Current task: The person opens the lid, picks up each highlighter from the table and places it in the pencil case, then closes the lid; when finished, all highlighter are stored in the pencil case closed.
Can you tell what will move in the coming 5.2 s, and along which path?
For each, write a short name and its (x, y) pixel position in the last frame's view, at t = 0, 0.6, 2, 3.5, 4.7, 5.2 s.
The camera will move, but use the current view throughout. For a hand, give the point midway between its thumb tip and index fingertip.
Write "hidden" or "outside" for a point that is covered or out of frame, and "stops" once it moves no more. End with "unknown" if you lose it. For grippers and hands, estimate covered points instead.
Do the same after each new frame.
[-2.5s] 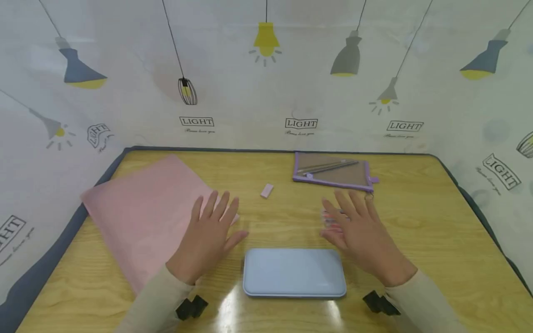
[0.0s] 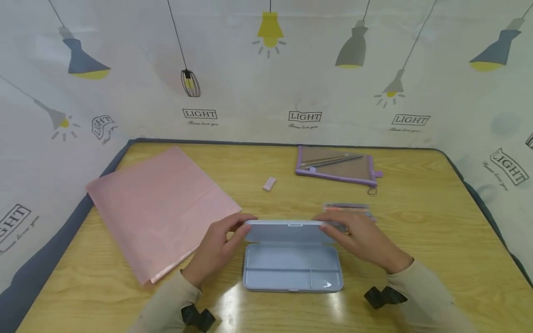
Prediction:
gray-purple highlighter: (346, 205) (346, 205) (353, 198) (297, 265) stops
right hand: (315, 221) (339, 198) (359, 199) (303, 259) (348, 204) (347, 205)

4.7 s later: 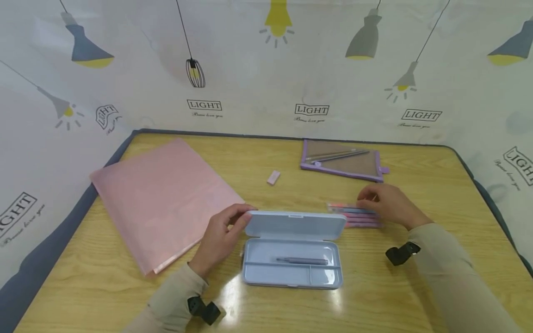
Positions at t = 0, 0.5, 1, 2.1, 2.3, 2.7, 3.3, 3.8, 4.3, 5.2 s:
orange highlighter: (349, 206) (350, 205) (357, 194) (301, 252) (298, 252) (295, 255) (295, 249) stops
blue highlighter: (354, 211) (354, 211) (354, 211) (354, 211) (354, 211) (354, 211) (354, 211) (354, 211) (352, 209) (353, 197)
right hand: (353, 201) (352, 201) (365, 195) (310, 248) (304, 248) (304, 250) (322, 240) (357, 195) (354, 205) (359, 197)

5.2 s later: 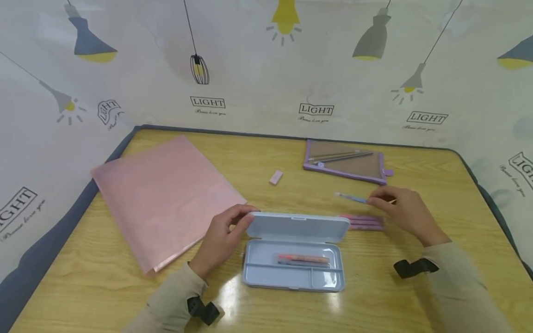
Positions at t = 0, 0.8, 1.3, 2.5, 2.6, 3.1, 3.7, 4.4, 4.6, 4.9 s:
blue highlighter: (356, 199) (318, 252) (303, 257) stops
pink-purple highlighter: (361, 217) (361, 217) (361, 217) (361, 217) (361, 217) (361, 217) (359, 217) (362, 212) (368, 203) (354, 221)
right hand: (363, 199) (332, 250) (308, 254) (331, 244) (356, 224) (366, 206) (360, 211) (364, 207) (371, 201) (360, 220)

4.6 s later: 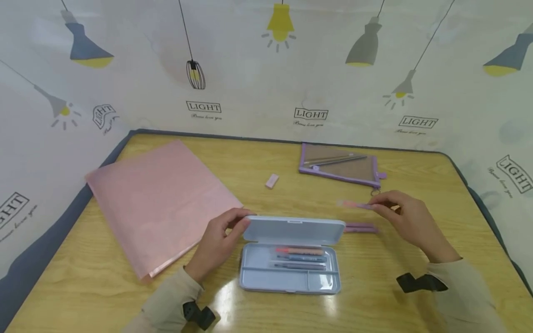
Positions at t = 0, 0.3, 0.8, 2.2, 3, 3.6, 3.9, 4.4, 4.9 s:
pink-purple highlighter: (361, 205) (348, 223) (299, 257) stops
pink highlighter: (357, 225) (357, 225) (357, 225) (357, 225) (353, 224) (348, 218) (349, 217) (358, 207) (312, 252)
right hand: (365, 203) (354, 221) (309, 254) (357, 216) (352, 217) (351, 219) (351, 217) (364, 212) (325, 253)

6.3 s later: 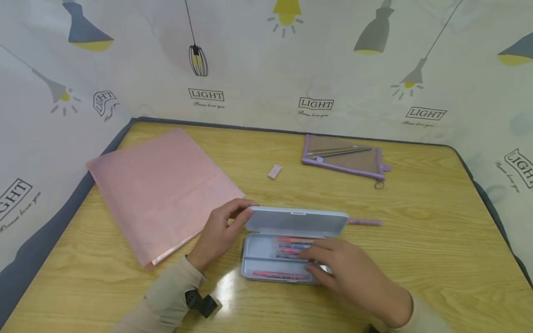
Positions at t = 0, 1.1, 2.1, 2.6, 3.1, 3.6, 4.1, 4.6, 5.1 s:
purple highlighter with pink tip: (362, 222) (356, 221) (363, 203) (301, 252) (276, 267) (270, 268) (279, 268) stops
right hand: (302, 259) (355, 215) (368, 205) (315, 249) (282, 259) (279, 265) (328, 217) (337, 209) (337, 210)

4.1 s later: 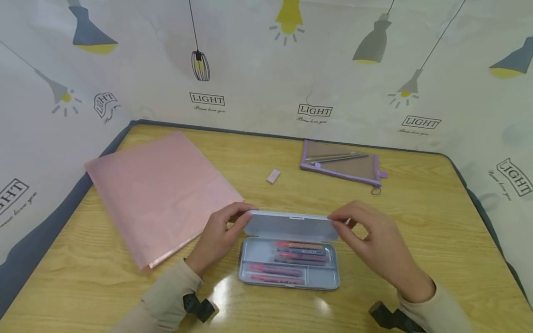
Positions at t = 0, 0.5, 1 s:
right hand: (326, 220) (336, 213) (336, 214)

